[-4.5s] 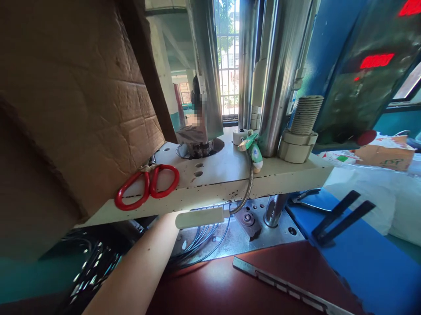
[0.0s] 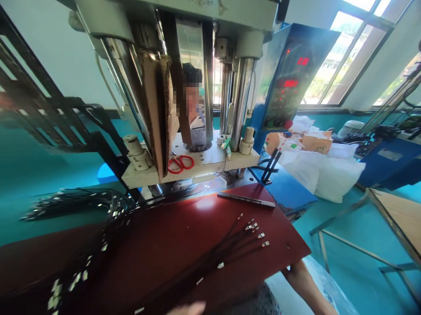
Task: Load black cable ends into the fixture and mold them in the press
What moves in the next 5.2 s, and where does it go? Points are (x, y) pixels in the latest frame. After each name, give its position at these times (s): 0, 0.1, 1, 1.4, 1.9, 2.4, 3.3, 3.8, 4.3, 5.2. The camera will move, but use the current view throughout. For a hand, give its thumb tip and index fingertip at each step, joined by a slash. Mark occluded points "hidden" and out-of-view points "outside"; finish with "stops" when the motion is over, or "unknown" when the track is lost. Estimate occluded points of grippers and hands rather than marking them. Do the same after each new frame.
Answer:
slotted metal fixture bar: (245, 200) (245, 200) (245, 200) (245, 200) (245, 200) (245, 200) (245, 200) (247, 213) (251, 216) (247, 214)
bunch of black cables with metal plugs: (227, 248) (227, 248) (234, 226) (231, 223) (228, 226) (221, 216) (232, 228) (227, 225) (236, 234) (238, 232)

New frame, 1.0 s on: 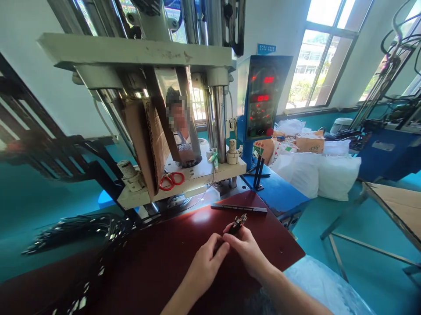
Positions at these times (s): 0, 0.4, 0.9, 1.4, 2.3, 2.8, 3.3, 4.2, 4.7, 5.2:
slotted metal fixture bar: (239, 208) (239, 208) (239, 208) (239, 208) (239, 208) (241, 221) (242, 223) (239, 221) stops
bunch of black cables with metal plugs: (227, 235) (223, 233) (221, 236) (213, 227) (225, 238) (220, 235) (230, 244) (232, 241) (221, 232) (229, 237)
left hand: (228, 244)/(226, 249) (221, 234)/(220, 243) (226, 237)/(223, 246) (217, 227)/(216, 237) (234, 232)/(233, 241) (226, 229)/(226, 238) (237, 243)/(236, 246) (242, 241)/(239, 249) (231, 229)/(230, 236) (241, 236)/(236, 245)
right hand: (225, 235)/(226, 231) (231, 242)/(225, 223) (230, 202)/(221, 205) (231, 202)/(222, 206) (233, 211)/(226, 206) (255, 234)/(252, 234) (245, 229)/(242, 241) (243, 231)/(241, 243) (244, 231)/(238, 235) (243, 233)/(237, 224)

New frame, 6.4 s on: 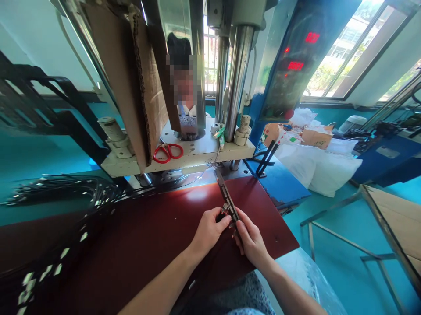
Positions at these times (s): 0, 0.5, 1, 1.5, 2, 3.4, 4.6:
slotted metal fixture bar: (231, 208) (232, 207) (230, 210) (229, 211) (224, 212) stops
bunch of black cables with metal plugs: (222, 219) (218, 215) (220, 221) (219, 224) (215, 226) (213, 231) (210, 231)
left hand: (231, 216)/(231, 221) (228, 211)/(224, 215) (229, 210)/(227, 216) (225, 207)/(223, 217) (221, 207)/(217, 218) (213, 206)/(210, 214) (205, 199)/(204, 209)
right hand: (238, 220)/(233, 208) (240, 219)/(235, 208) (236, 221)/(232, 209) (238, 222)/(232, 210) (231, 223)/(225, 211) stops

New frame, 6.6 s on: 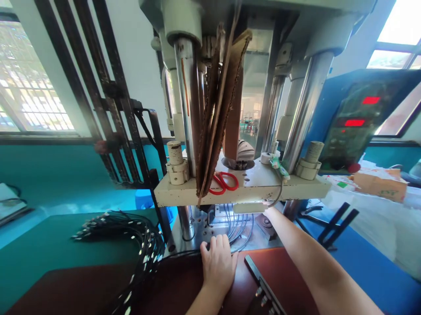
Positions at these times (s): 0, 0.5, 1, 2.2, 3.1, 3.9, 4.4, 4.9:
slotted metal fixture bar: hidden hidden (244, 214) (245, 240) (320, 281) (308, 287) stops
bunch of black cables with metal plugs: (236, 238) (233, 236) (244, 250) outside outside hidden hidden hidden
translucent plastic molding runner: hidden hidden hidden (258, 258) (332, 301) (330, 310) (313, 291) (316, 296)
left hand: (233, 249)/(228, 242) (232, 249)/(228, 239) (252, 282)/(247, 269) (288, 314)/outside outside unknown

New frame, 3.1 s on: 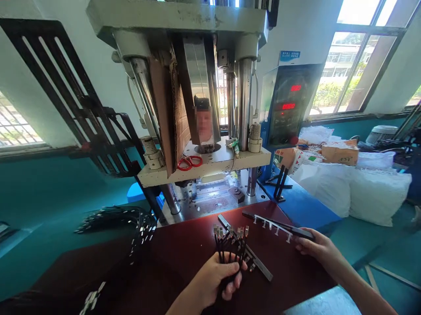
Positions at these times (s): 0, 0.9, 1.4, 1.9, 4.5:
slotted metal fixture bar: (279, 226) (272, 232) stops
bunch of black cables with metal plugs: (241, 268) (241, 268) (241, 268) (241, 268) (229, 229)
translucent plastic molding runner: (273, 227) (270, 231) (262, 225) (262, 226) hidden
right hand: (299, 237)/(297, 230) (279, 266)/(262, 255) (267, 225)/(263, 217) (267, 229)/(268, 233) unknown

